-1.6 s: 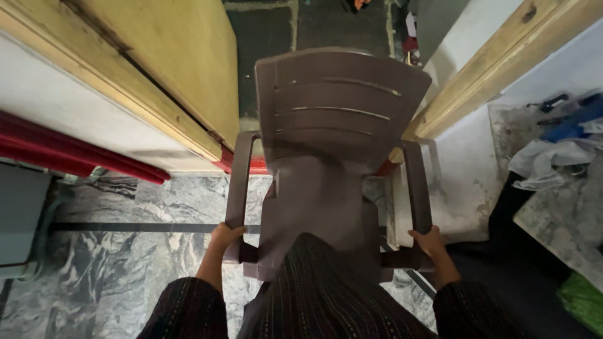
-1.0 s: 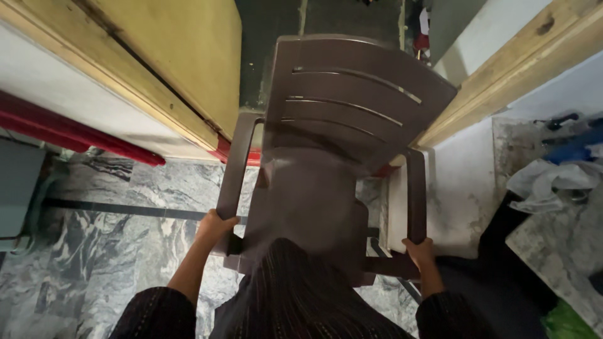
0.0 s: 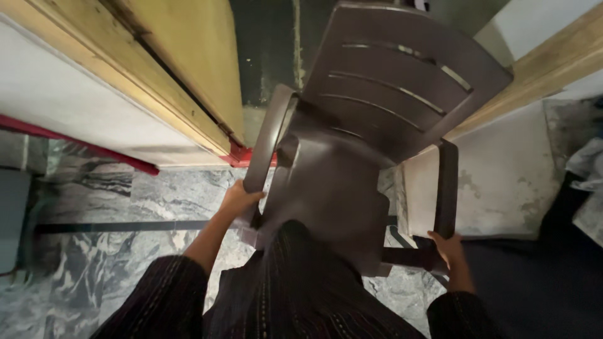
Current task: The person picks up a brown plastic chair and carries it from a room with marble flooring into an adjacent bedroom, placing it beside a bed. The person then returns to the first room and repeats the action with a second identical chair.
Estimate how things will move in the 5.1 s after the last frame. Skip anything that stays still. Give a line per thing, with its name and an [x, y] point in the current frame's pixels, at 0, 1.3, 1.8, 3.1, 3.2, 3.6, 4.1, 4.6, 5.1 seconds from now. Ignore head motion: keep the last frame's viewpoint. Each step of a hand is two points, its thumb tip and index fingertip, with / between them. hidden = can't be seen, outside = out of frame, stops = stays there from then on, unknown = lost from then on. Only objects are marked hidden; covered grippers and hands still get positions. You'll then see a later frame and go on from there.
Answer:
brown plastic armchair: [347, 149] [323, 138] [318, 132] [335, 86] [338, 79] [337, 60] [323, 37] [319, 5] outside
left hand: [264, 195]/[248, 186] [227, 183]/[209, 145] [215, 177]/[197, 146] [259, 166]/[234, 139] [263, 159]/[237, 131] [259, 141]/[241, 123] [265, 131]/[233, 111] [244, 70]/[226, 44] [245, 59]/[225, 32]
right hand: [424, 225]/[441, 228] [396, 231]/[438, 207] [394, 223]/[434, 196] [431, 141]/[455, 105] [435, 129]/[459, 92] [428, 107]/[451, 73] [417, 79]/[440, 39] [407, 52]/[427, 21] [407, 32]/[424, 3]

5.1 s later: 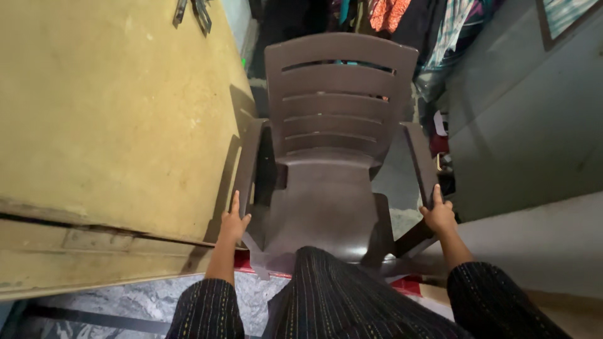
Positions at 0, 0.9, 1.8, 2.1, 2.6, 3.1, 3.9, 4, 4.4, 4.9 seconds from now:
brown plastic armchair: [329, 160] [337, 160] [350, 125] [332, 127] [325, 128] [324, 115] [330, 100] [332, 104] [329, 99] [320, 99]
left hand: [250, 217]/[234, 191] [278, 244]/[255, 217] [274, 174]/[264, 145] [256, 192]/[242, 167] [257, 200]/[239, 168] [259, 189]/[241, 159] [259, 175]/[237, 154] [260, 176]/[236, 157] [264, 175]/[234, 167] [254, 176]/[236, 174]
right hand: [419, 209]/[438, 184] [432, 200]/[446, 175] [430, 191]/[456, 169] [410, 189]/[432, 167] [406, 189]/[430, 162] [406, 174]/[427, 146] [406, 162]/[423, 125] [407, 163]/[424, 125] [411, 165]/[435, 141] [405, 160]/[423, 149]

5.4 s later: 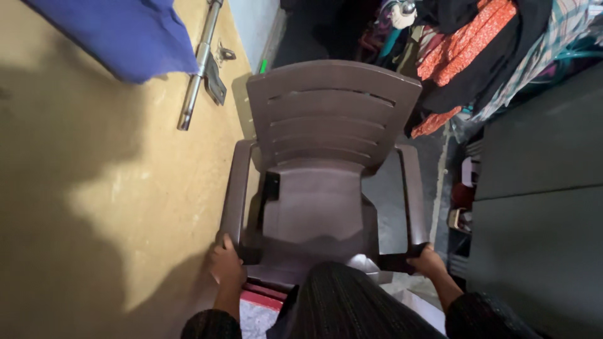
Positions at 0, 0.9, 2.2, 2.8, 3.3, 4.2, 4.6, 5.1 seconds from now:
brown plastic armchair: [321, 168] [302, 151] [314, 120] [307, 101] [311, 89] [315, 70] [315, 53] [317, 48]
left hand: [238, 259]/[222, 240] [220, 241]/[205, 218] [216, 203]/[212, 188] [222, 172]/[219, 159] [225, 159]/[224, 143] [234, 143]/[230, 129] [237, 138]/[234, 122] [240, 123]/[233, 112]
right hand: [402, 258]/[424, 243] [387, 237]/[411, 222] [389, 190]/[410, 194] [385, 161]/[405, 166] [387, 150]/[410, 148] [386, 133]/[411, 130] [384, 117]/[408, 116] [384, 113]/[405, 113]

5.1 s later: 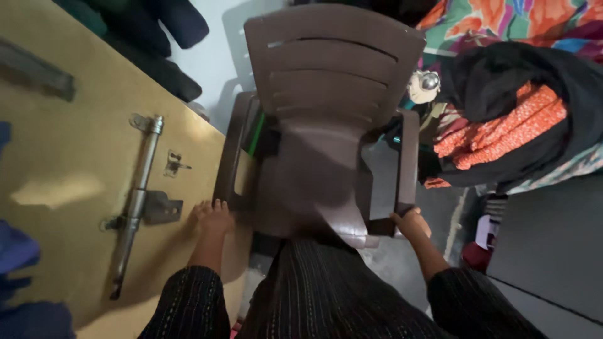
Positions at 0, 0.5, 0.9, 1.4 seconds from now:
brown plastic armchair: [320, 132] [322, 129] [319, 122] [314, 118]
left hand: [229, 214]/[223, 198] [247, 177]/[241, 151] [239, 163]/[229, 139] [241, 149]/[226, 118]
right hand: [390, 212]/[415, 212] [392, 208]/[422, 187] [393, 145]/[417, 120] [386, 205]/[416, 179]

